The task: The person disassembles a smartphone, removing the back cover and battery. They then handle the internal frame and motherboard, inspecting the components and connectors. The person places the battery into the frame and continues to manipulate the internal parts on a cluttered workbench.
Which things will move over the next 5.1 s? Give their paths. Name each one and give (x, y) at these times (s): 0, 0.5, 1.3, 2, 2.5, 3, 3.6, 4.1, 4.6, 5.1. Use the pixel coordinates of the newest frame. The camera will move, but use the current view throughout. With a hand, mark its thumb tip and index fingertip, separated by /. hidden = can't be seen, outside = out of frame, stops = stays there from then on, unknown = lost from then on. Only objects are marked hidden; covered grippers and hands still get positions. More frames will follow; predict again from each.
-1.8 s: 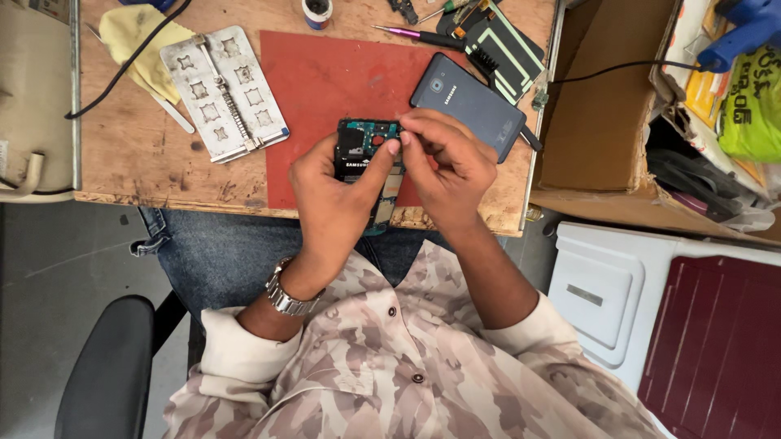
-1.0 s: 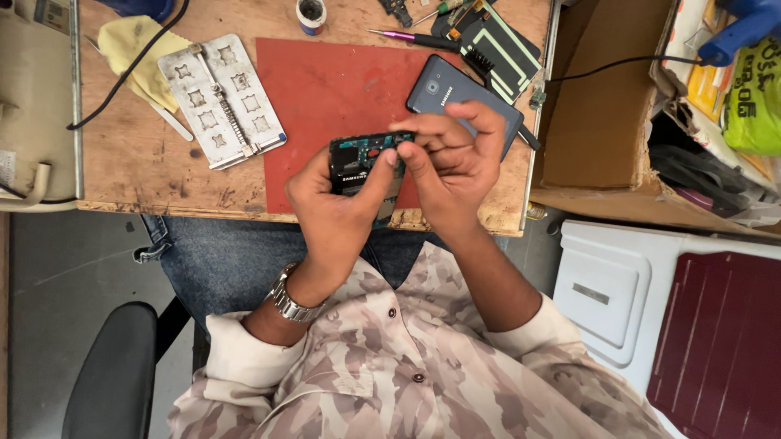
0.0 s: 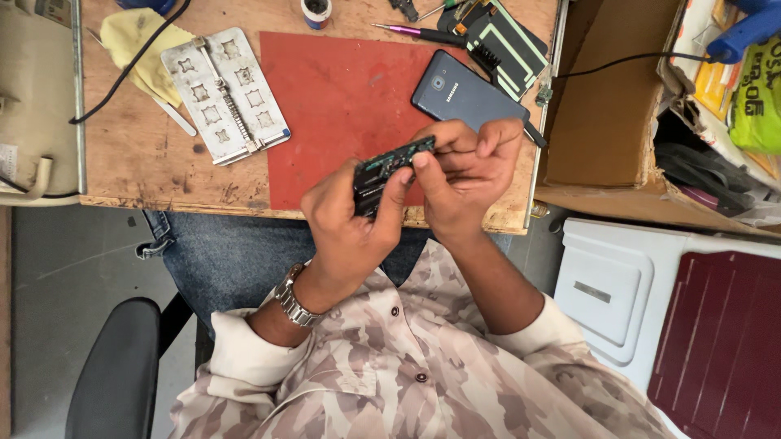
smartphone internal frame: (387, 180) (385, 179) (337, 164) (347, 171) (344, 168) (334, 158) (394, 175) (396, 191) (390, 179) (403, 168)
teal phone motherboard: (403, 160) (401, 158) hidden hidden hidden hidden hidden (417, 149) (400, 127) (419, 123)
black Samsung battery: (369, 198) (367, 196) hidden hidden hidden hidden hidden (389, 210) (386, 198) (398, 180)
left hand: (404, 168)/(380, 180) (406, 168)/(390, 166) (375, 185)/(358, 222) (390, 208)/(380, 221) (394, 203)/(373, 229) (376, 192)/(371, 203) (382, 178)/(377, 165) (414, 175)/(408, 159) (398, 160)/(399, 146) (416, 173)/(412, 140)
right hand: (423, 147)/(479, 142) (418, 151)/(469, 99) (435, 224)/(447, 207) (442, 224)/(462, 208) (444, 224)/(461, 202) (441, 198)/(452, 201) (444, 178)/(457, 165) (431, 143)/(442, 118) (407, 133)/(414, 113) (416, 136)/(428, 104)

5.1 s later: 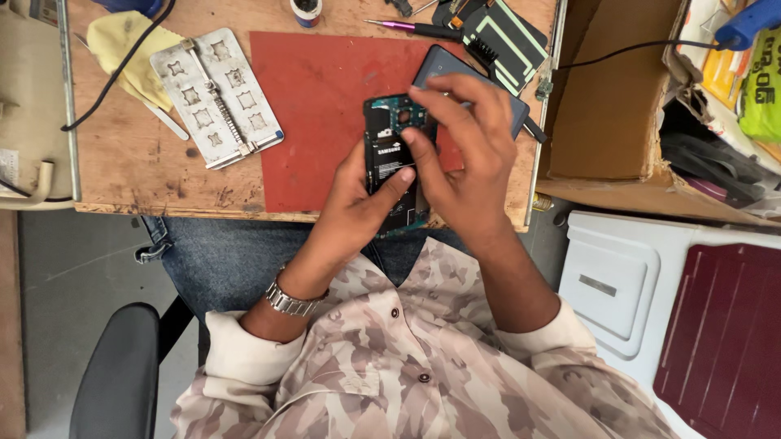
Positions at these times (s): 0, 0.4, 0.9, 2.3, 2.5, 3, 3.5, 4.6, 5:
smartphone internal frame: (398, 166) (400, 175) (410, 158) (393, 169) (392, 171) (389, 171) (371, 143) (389, 127) (382, 128)
teal phone motherboard: (414, 119) (407, 129) (440, 145) (421, 127) (420, 128) (418, 123) (383, 104) (416, 83) (418, 87)
black Samsung battery: (393, 178) (398, 180) hidden (387, 171) (384, 172) (382, 179) (373, 168) (380, 142) (376, 143)
left hand: (412, 171)/(408, 137) (419, 183)/(410, 135) (394, 205)/(399, 122) (406, 172)/(375, 111) (399, 167)/(389, 120) (411, 179)/(412, 161) (377, 155)/(384, 124) (350, 122)/(367, 87) (350, 142)/(381, 121)
right hand: (411, 132)/(422, 100) (404, 135)/(411, 114) (443, 154)/(456, 143) (410, 132)/(415, 105) (413, 130)/(412, 104) (403, 125)/(404, 98) (394, 140)/(410, 117) (405, 142)/(412, 119) (411, 142)/(415, 125)

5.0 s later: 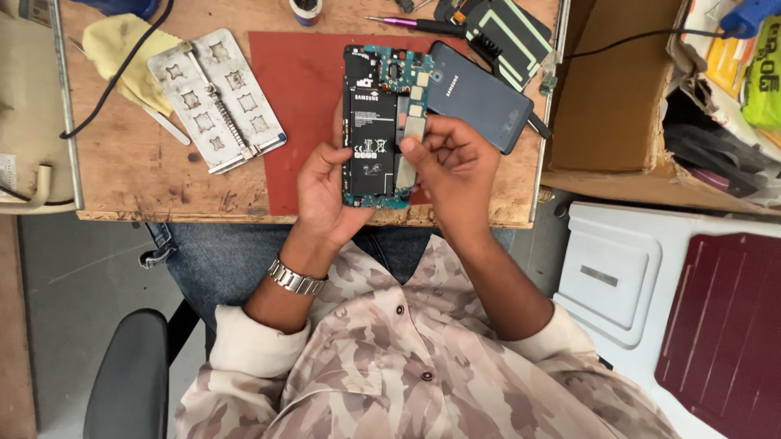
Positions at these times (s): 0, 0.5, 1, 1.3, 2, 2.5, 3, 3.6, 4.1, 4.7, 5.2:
smartphone internal frame: (378, 127) (354, 120) (361, 121) (362, 120) (396, 122) (317, 104) (398, 137) (391, 137) (381, 134) stops
teal phone motherboard: (415, 83) (378, 72) (382, 74) (377, 68) (354, 60) (337, 53) (428, 101) (417, 110) (398, 101) (406, 99) (401, 95)
black Samsung battery: (372, 141) (353, 133) (362, 131) (363, 129) (413, 142) (444, 150) hidden hidden (448, 142) stops
left hand: (346, 141)/(377, 119) (323, 117)/(360, 97) (321, 121)/(347, 83) (336, 131)/(345, 79) (414, 176)/(413, 123) (306, 117)/(319, 76) (380, 143)/(378, 99) (407, 163)/(395, 131) (402, 171)/(396, 148) (401, 171)/(397, 146) (398, 164)/(395, 146)
right hand: (409, 140)/(412, 123) (379, 169)/(383, 159) (358, 191)/(371, 136) (371, 173)/(379, 115) (410, 185)/(407, 117) (428, 138)/(446, 85) (417, 130)/(438, 86) (416, 135)/(431, 124) (439, 5)/outside outside outside

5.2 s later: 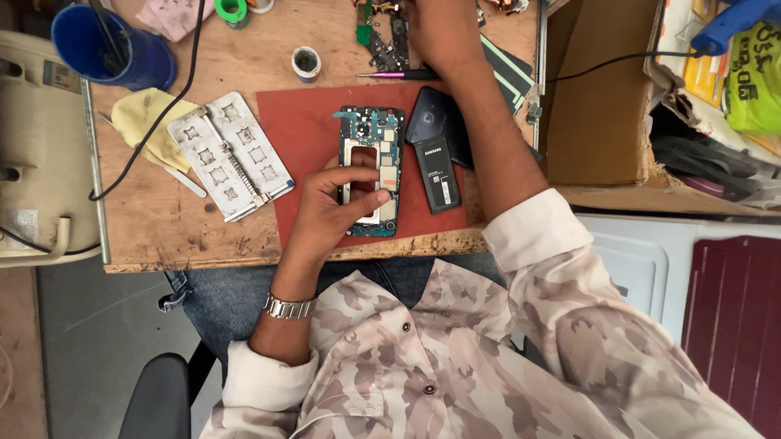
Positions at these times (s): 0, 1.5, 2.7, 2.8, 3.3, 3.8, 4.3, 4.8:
smartphone internal frame: (370, 171) (364, 163) (358, 199) (352, 197) (367, 170) (356, 188) (346, 200) (360, 226)
teal phone motherboard: (386, 134) (398, 165) (383, 250) (370, 252) (390, 202) (387, 173) (372, 187) (398, 265)
left hand: (388, 197)/(383, 180) (362, 190)/(364, 178) (368, 223)/(357, 198) (363, 213)/(354, 194) (379, 219)/(378, 195) (363, 186)/(366, 164) (357, 190)/(353, 184) (387, 256)/(384, 247)
right hand: (407, 6)/outside (444, 135)/(433, 121) (432, 237)/(423, 237) (406, 247)/(398, 245) (390, 225)/(389, 183) (394, 185)/(390, 167) (381, 193)/(375, 174) (413, 255)/(412, 241)

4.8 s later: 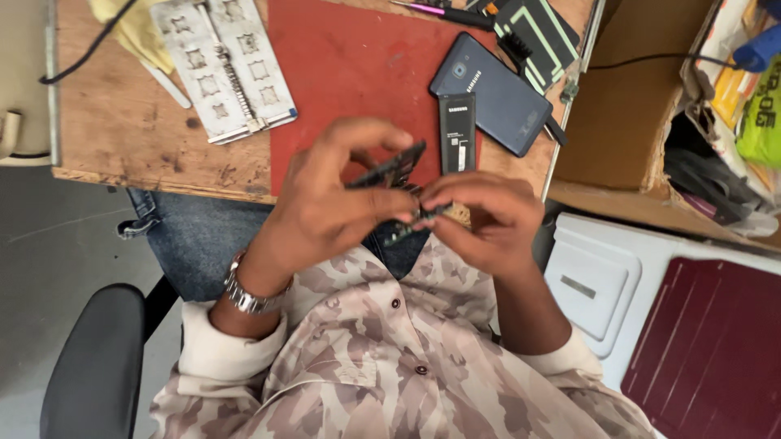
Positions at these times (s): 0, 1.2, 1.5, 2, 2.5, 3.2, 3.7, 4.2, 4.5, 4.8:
smartphone internal frame: (384, 168) (414, 192) stops
teal phone motherboard: (417, 221) (426, 251) (424, 256) (423, 254) (424, 253) (425, 246) stops
left hand: (409, 208)/(411, 196) (414, 249)/(418, 234) (406, 262)/(418, 234) (406, 260)/(423, 234) (412, 254)/(424, 230) (404, 240)/(419, 226) (413, 239)/(422, 222) (412, 244)/(428, 220) (412, 245)/(424, 221) (406, 248)/(425, 222)
right hand: (431, 213)/(435, 197) (429, 237)/(440, 231) (424, 241)/(436, 232) (428, 237)/(437, 232) (418, 244)/(436, 235) (428, 227)/(442, 223) stops

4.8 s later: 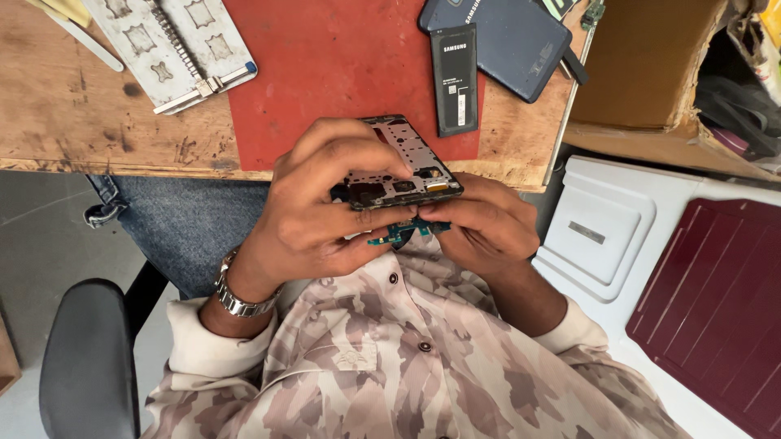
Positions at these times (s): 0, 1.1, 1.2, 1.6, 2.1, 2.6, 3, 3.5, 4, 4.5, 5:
left hand: (391, 234)/(412, 206) (382, 219)/(400, 205) (381, 219)/(399, 207) (390, 212)/(399, 206) (386, 213)/(392, 207) (385, 222)/(412, 199) (383, 213)/(403, 202) (388, 211)/(379, 212) (396, 211)/(383, 206) (383, 212)/(398, 203) (393, 210)/(390, 205)

